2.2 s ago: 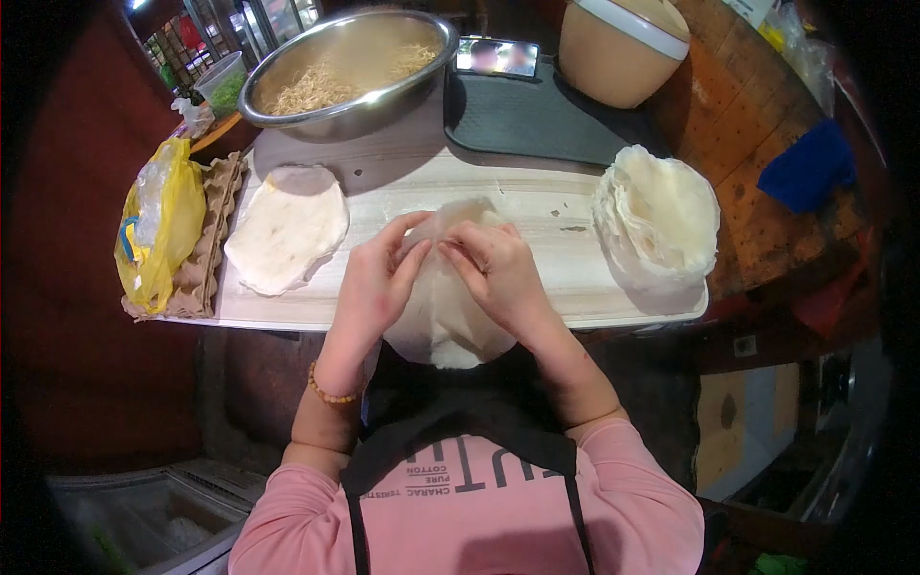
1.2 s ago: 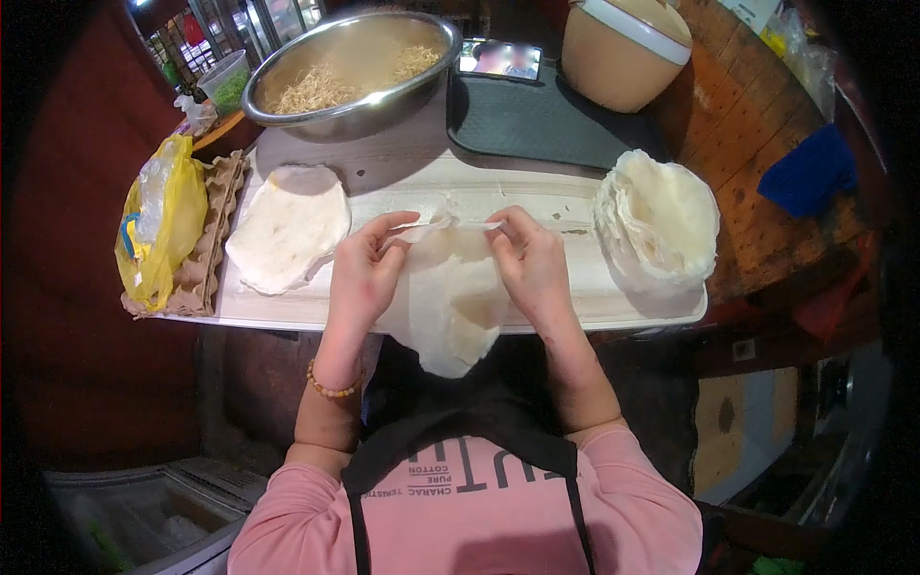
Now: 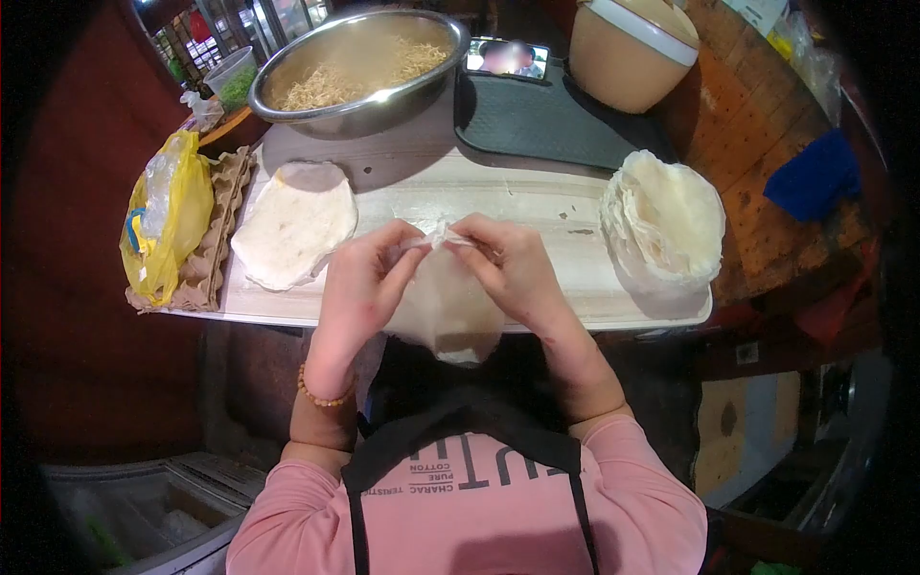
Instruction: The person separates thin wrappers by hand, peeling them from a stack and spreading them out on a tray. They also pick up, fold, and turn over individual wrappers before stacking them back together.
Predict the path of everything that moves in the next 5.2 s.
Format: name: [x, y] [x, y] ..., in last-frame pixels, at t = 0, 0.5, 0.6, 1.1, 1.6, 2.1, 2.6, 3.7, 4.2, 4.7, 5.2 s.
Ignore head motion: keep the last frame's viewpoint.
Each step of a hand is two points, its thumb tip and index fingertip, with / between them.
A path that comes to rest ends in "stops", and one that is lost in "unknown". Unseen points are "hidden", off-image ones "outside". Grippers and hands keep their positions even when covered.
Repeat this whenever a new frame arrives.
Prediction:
thin translucent round wrapper: [428, 299] [402, 241] [398, 218] [379, 229] [373, 258] [377, 260] [439, 244] [677, 217] [690, 218] [680, 212] [671, 217]
thin translucent round wrapper: [466, 299] [479, 237] [485, 215] [529, 222] [614, 243] [667, 204] [672, 212] hidden hidden hidden hidden
left hand: [418, 250]/[420, 242] [370, 206]/[369, 216] [358, 199]/[362, 207] [302, 202]/[314, 208] [296, 218]/[303, 231] [299, 216]/[305, 228] [367, 164]/[370, 178] [639, 156]/[632, 146] [655, 164]/[652, 138] [678, 208]/[673, 190] [685, 268]/[670, 190]
right hand: [456, 239]/[454, 232] [517, 207]/[517, 209] [529, 203]/[526, 211] [603, 180]/[589, 200] [622, 170]/[617, 190] [714, 205]/[713, 203] [721, 227]/[730, 209] [705, 215]/[712, 197] [723, 209]/[732, 192] [687, 197]/[688, 179] [678, 203]/[696, 186]

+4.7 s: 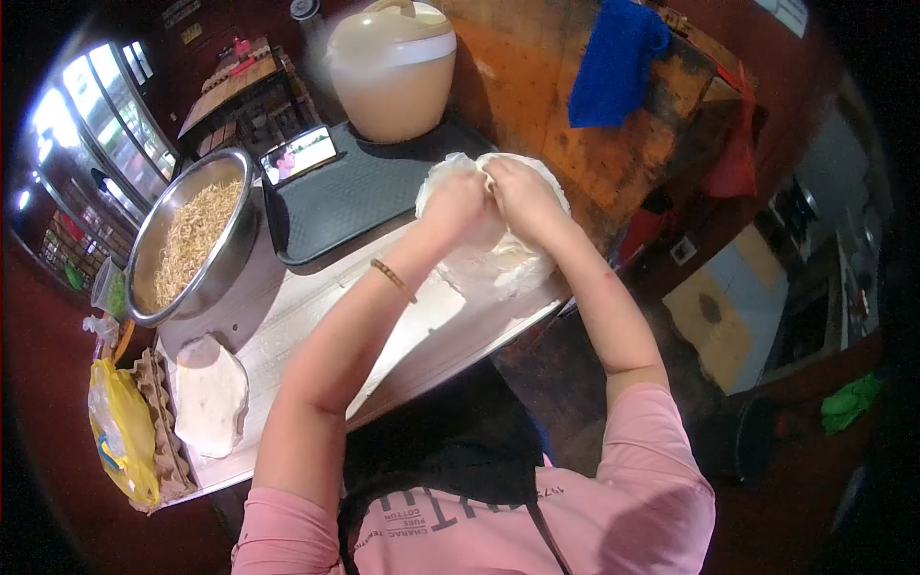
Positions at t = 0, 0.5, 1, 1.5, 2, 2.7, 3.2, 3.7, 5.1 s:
flat stack of wrappers with a yellow spot: [210, 395] [210, 395] [210, 395] [210, 395] [217, 385] [311, 349] [310, 350] [307, 346] [317, 331]
left hand: [493, 201]/[482, 185] [526, 255]/[476, 191] [514, 223]/[470, 186] [198, 380]/[171, 375] [199, 410]/[201, 402] [304, 372]/[297, 347] [303, 378]/[295, 348] [337, 395]/[289, 348] [256, 357]/[273, 344]
right hand: [495, 186]/[487, 167] [491, 196]/[507, 163] [505, 208]/[512, 176] [528, 197]/[532, 167] [351, 391]/[332, 372] [353, 402]/[338, 393] [348, 389]/[345, 383] [350, 388]/[347, 383] [373, 366]/[352, 347]

